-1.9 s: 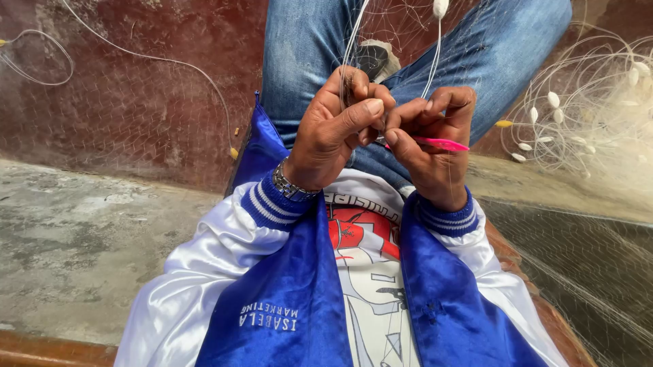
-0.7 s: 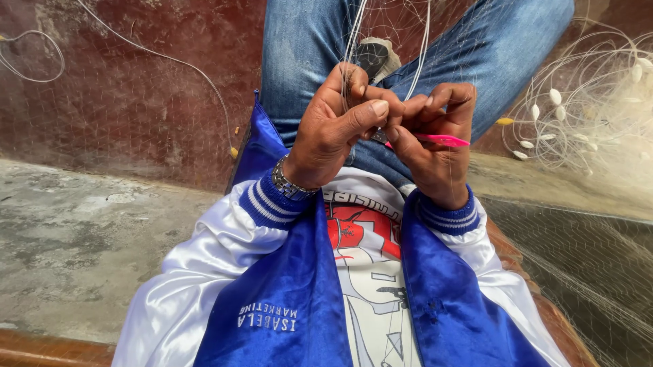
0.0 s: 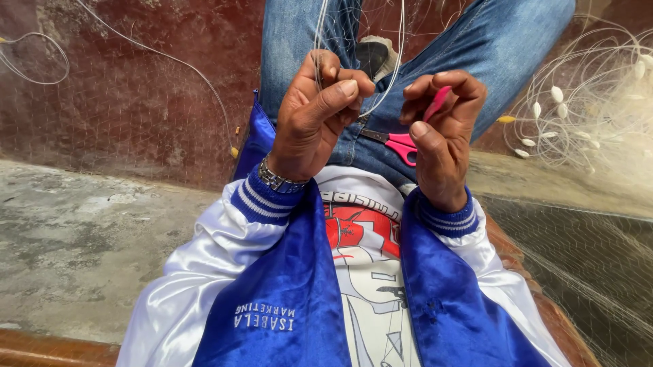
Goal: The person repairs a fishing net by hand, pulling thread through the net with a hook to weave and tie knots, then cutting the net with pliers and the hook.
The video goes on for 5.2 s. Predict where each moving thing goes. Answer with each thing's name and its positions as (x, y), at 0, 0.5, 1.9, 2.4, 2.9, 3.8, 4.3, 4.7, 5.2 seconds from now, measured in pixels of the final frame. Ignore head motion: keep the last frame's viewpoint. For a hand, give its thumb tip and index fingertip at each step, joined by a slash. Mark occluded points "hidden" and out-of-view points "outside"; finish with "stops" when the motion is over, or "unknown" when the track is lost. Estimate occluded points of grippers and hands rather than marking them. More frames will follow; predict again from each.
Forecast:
pink netting needle: (436, 104) (412, 106) hidden (628, 110) (439, 140) (469, 133) (466, 131) stops
fishing net with white float line: (361, 56) (368, 56) (367, 59) (367, 59) (377, 62) stops
left hand: (351, 87)/(329, 80) (373, 104)/(350, 91) (369, 99)/(337, 95) (373, 101)/(339, 96) (391, 120)/(352, 109) (385, 115)/(357, 104) (376, 109)/(359, 100) (376, 112)/(359, 103) (384, 122)/(362, 109)
right hand: (416, 125)/(441, 84) (426, 114)/(437, 111) outside/(636, 129) (645, 109)/(601, 118) (409, 126)/(412, 124) (440, 122)/(445, 115) (438, 121)/(441, 114) stops

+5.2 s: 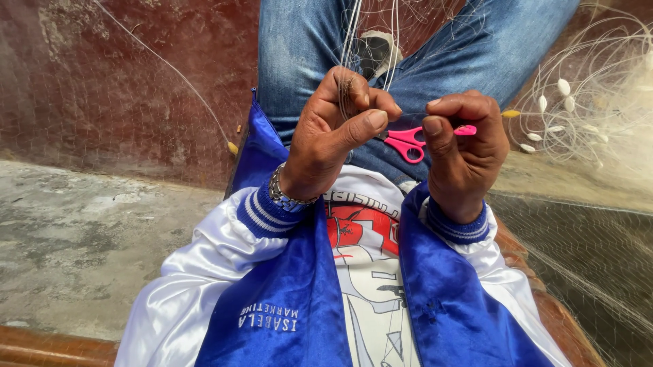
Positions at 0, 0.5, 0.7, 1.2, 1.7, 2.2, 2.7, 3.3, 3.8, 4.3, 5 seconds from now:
pink netting needle: (463, 131) (460, 126) (432, 116) (339, 152) (352, 192) (467, 307) (379, 252) (444, 259) (375, 131) (335, 156) (454, 198)
fishing net with white float line: (370, 59) (370, 58) (355, 53) (311, 43) (245, 51) (251, 47) (266, 43) (284, 37) (301, 55) (310, 62) (297, 56)
left hand: (381, 120)/(358, 107) (384, 118)/(354, 109) (376, 125)/(345, 115) (350, 151)/(322, 134) (307, 155)/(270, 147) (314, 156)/(276, 147) (319, 135)/(290, 130) (342, 152)/(321, 125) (319, 117)/(330, 119) (335, 133)/(348, 134) (324, 121)/(328, 118)
right hand: (435, 118)/(439, 111) (436, 125)/(443, 101) (445, 125)/(439, 109) (336, 160)/(339, 127) (354, 195)/(346, 184) (493, 336)/(469, 323) (385, 252)/(348, 230) (418, 260)/(397, 239) (375, 137)/(374, 124) (320, 167)/(341, 133) (419, 189)/(425, 195)

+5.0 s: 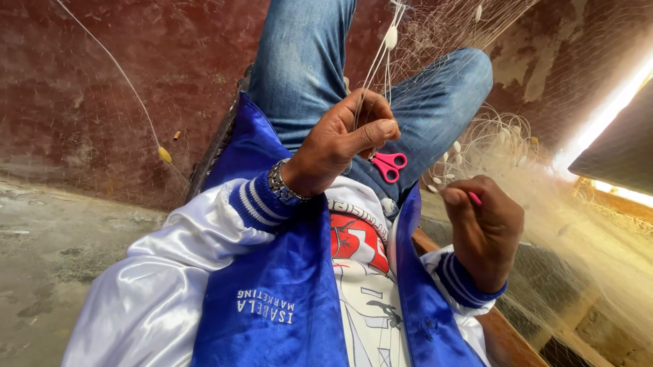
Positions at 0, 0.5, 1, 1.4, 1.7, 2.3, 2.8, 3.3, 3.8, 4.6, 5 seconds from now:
pink netting needle: (474, 198) (539, 220) (455, 128) (465, 105) (495, 120) (588, 247) (403, 220) (444, 155) (552, 248) (414, 199) (483, 232)
fishing net with white float line: (380, 66) (377, 64) (382, 58) (390, 63) (398, 63) (405, 73) (419, 73) (428, 75) (418, 66) stops
left hand: (392, 124)/(388, 123) (388, 130)/(384, 126) (383, 127)/(374, 119) (390, 136)/(380, 127) (404, 150)/(383, 138) (400, 123)/(418, 127) (435, 160)/(443, 153) (435, 156)/(442, 151) (424, 131)/(433, 137) (425, 143)/(432, 134) (425, 140)/(431, 135)
right hand: (449, 190)/(445, 197) (506, 222)/(495, 213) (473, 129)/(470, 118) (466, 115)/(475, 107) (501, 124)/(493, 108) (617, 269)/(635, 252) (404, 229)/(382, 221) (449, 167)/(470, 141) (541, 253)/(520, 229) (390, 196)/(390, 179) (451, 227)/(446, 218)

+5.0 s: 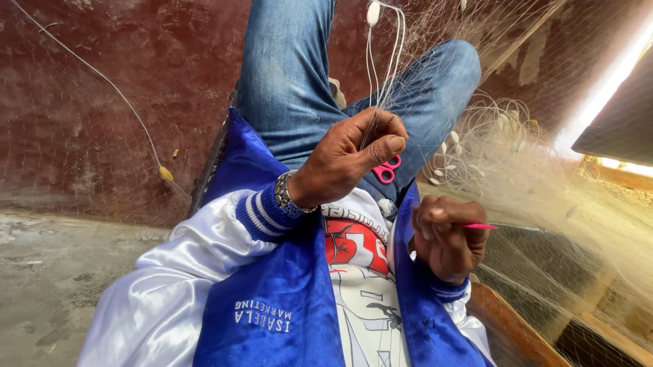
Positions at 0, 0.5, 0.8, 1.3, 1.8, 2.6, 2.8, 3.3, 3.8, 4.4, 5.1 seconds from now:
pink netting needle: (471, 226) (450, 203) (419, 201) (429, 148) (427, 171) (580, 288) (467, 175) (454, 237) (418, 136) (406, 142) (500, 192)
fishing net with white float line: (383, 67) (375, 59) (381, 61) (379, 60) (379, 55) (371, 54) (367, 55) (368, 56) (382, 69) (386, 75) (370, 67)
left hand: (401, 142)/(408, 135) (410, 156)/(403, 129) (405, 143)/(391, 135) (393, 130)/(387, 137) (391, 130)/(392, 134) (384, 124)/(385, 133) (373, 113)/(369, 126) (409, 137)/(378, 138) (384, 111)/(381, 136) (395, 128)/(387, 150) (386, 116)/(377, 141)
right hand: (439, 225)/(433, 216) (436, 212)/(416, 200) (425, 206)/(394, 187) (414, 124)/(419, 114) (401, 163)/(406, 132) (565, 247)/(577, 253) (452, 172)/(463, 149) (457, 236)/(452, 212) (426, 132)/(427, 127) (406, 147)/(408, 126) (472, 183)/(479, 162)

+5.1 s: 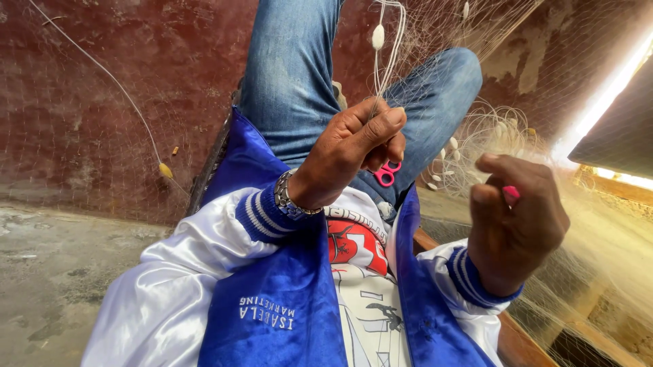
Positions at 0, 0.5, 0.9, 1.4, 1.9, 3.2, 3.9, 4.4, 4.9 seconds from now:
pink netting needle: (510, 194) (609, 248) (470, 195) (428, 237) (392, 211) (370, 159) (361, 151) (363, 158) (367, 158)
pink-handled scissors: (384, 171) (384, 171) (384, 171) (384, 171) (384, 171) hidden (454, 166) (427, 154) (424, 155)
left hand: (400, 115)/(390, 141) (400, 109)/(390, 141) (398, 111)/(385, 138) (406, 120)/(393, 143) (408, 126)/(399, 148) (374, 122)/(374, 120) (373, 115)/(374, 116) (379, 124)/(380, 123) (384, 125)/(382, 125)
right hand: (483, 184)/(489, 164) (639, 269)/(606, 241) (455, 183)/(452, 172) (417, 214)/(402, 216) (393, 211)/(371, 203) (358, 162)/(365, 149) (445, 169)/(447, 154) (412, 139)/(412, 137) (408, 142)/(415, 137)

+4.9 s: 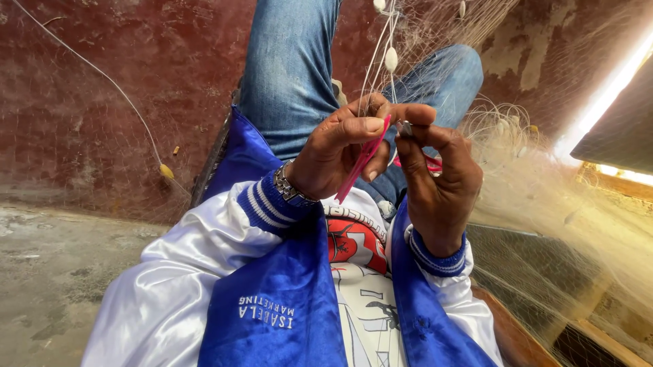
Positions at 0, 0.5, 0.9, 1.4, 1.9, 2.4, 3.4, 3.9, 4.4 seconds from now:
pink netting needle: (364, 158) (364, 158) (365, 157) (355, 140) (337, 121) (345, 122) (395, 110) (441, 140) (432, 186)
pink-handled scissors: (422, 155) (418, 158) (415, 162) (413, 166) (364, 161) (379, 162) (396, 169) stops
fishing net with white float line: (382, 67) (379, 66) (378, 65) (369, 56) (353, 42) (371, 25) (349, 41) (392, 116) (391, 149)
left hand: (381, 125)/(380, 125) (381, 126)/(384, 123) (380, 126)/(385, 123) (370, 106)/(368, 109) (347, 83)/(346, 88) (355, 85)/(351, 88) (303, 39)/(336, 27) (334, 50)/(357, 33) (344, 70)/(361, 64)
right hand: (406, 141)/(413, 137) (405, 143)/(408, 133) (404, 144)/(406, 131) (417, 153)/(418, 138) (363, 163)/(365, 158) (379, 145)/(382, 148) (405, 94)/(403, 90) (460, 120)/(455, 113) (451, 170)/(449, 164)

